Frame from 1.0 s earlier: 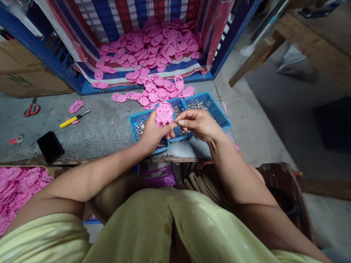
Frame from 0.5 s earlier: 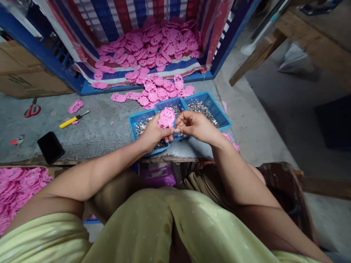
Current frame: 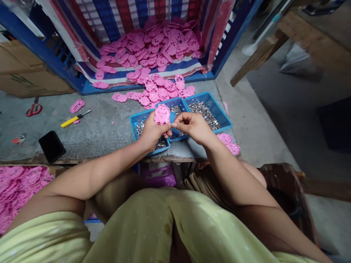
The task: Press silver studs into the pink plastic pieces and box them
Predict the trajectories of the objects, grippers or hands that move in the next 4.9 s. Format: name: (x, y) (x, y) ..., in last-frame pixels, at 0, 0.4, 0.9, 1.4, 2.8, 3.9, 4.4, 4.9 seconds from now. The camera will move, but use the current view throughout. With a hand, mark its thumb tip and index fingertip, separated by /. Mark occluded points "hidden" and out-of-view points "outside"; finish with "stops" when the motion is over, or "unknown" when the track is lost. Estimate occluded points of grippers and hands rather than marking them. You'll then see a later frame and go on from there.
pink plastic piece: (162, 115) (165, 118) (168, 120) (167, 119) (163, 116) (162, 115) (159, 113) (166, 111)
left hand: (175, 126)/(165, 114) (162, 110)/(169, 114) (165, 112)/(173, 112) (165, 113)/(171, 112) (174, 125)/(166, 114) (180, 122)/(167, 114) (175, 122)/(163, 113) (168, 110)/(169, 105)
right hand: (167, 124)/(176, 127) (174, 121)/(175, 125) (173, 123)/(175, 128) (188, 112)/(186, 109) (195, 109)/(190, 111) (173, 118)/(171, 119) (168, 121)/(170, 123) (178, 113)/(179, 117)

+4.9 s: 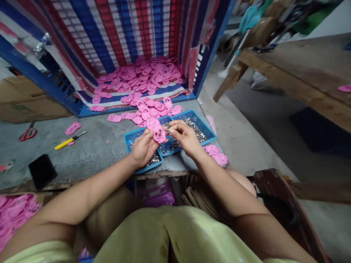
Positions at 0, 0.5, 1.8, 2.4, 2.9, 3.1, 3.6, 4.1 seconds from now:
pink plastic piece: (156, 130) (155, 133) (156, 134) (151, 134) (144, 127) (142, 128) (138, 126) (135, 125)
left hand: (157, 129)/(159, 125) (167, 142)/(159, 121) (170, 144)/(158, 120) (161, 140)/(154, 119) (154, 134)/(147, 115) (154, 134)/(147, 116) (149, 132)/(141, 115) (146, 130)/(138, 114)
right hand: (167, 131)/(168, 135) (166, 133)/(168, 137) (165, 135)/(168, 139) (170, 132)/(170, 129) (148, 154)/(147, 155) (147, 154)/(146, 155) (143, 152)/(143, 152) (145, 149)/(146, 150)

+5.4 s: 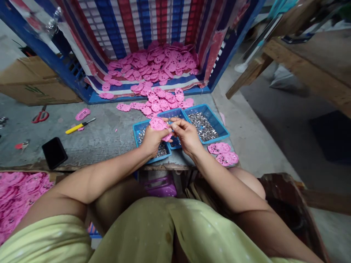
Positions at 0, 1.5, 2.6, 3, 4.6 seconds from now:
pink plastic piece: (161, 127) (165, 124) (165, 121) (161, 119) (26, 199)
left hand: (176, 130)/(167, 121) (179, 136)/(165, 114) (174, 132)/(169, 109) (166, 127)/(166, 109) (37, 197)/(41, 194)
right hand: (170, 124)/(172, 128) (179, 123)/(181, 126) (175, 124)/(178, 126) (176, 125)/(180, 125) (174, 129)/(182, 128)

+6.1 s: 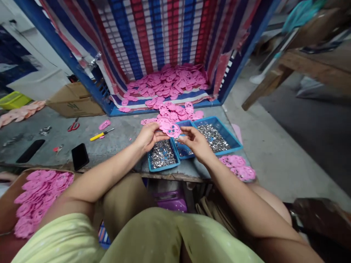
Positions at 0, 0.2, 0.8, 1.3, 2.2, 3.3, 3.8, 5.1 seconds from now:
pink plastic piece: (169, 129) (178, 131) (168, 134) (166, 136) (166, 133) (167, 133) (169, 134) (178, 140)
left hand: (161, 126)/(161, 126) (170, 137)/(171, 131) (169, 129)/(174, 126) (170, 139)/(174, 135) (174, 142)/(174, 136) (182, 143)/(175, 134) (181, 145)/(175, 138) (179, 148)/(184, 138)
right hand: (178, 136)/(181, 131) (188, 133)/(188, 131) (179, 141)/(181, 142) (185, 145)/(182, 145) (173, 140)/(178, 139) (168, 140)/(178, 141) (176, 141)/(179, 144) (182, 143)/(184, 144)

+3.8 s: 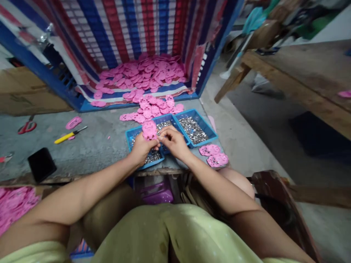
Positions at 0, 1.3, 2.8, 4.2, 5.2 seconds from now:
pink plastic piece: (150, 131) (159, 137) (154, 135) stops
left hand: (162, 142)/(156, 134) (160, 145)/(165, 134) (159, 140)/(158, 133) (159, 140)/(156, 134) (165, 141)/(158, 136)
right hand: (158, 138)/(160, 141) (163, 139)/(165, 141) (192, 134)/(191, 132) (192, 125)/(192, 124) (166, 140)/(158, 139)

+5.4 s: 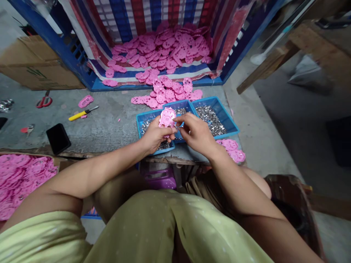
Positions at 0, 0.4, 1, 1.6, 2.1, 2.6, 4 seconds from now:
left hand: (180, 131)/(172, 120) (179, 131)/(173, 122) (176, 113)/(174, 119) (173, 109)/(184, 115) (171, 105)/(184, 116) (167, 107)/(183, 114) (175, 127)/(173, 103)
right hand: (181, 127)/(173, 124) (174, 127)/(178, 128) (177, 121)/(181, 126) (177, 125)/(180, 129) (185, 115)/(187, 115) (207, 123)/(206, 121) (182, 117)/(186, 120)

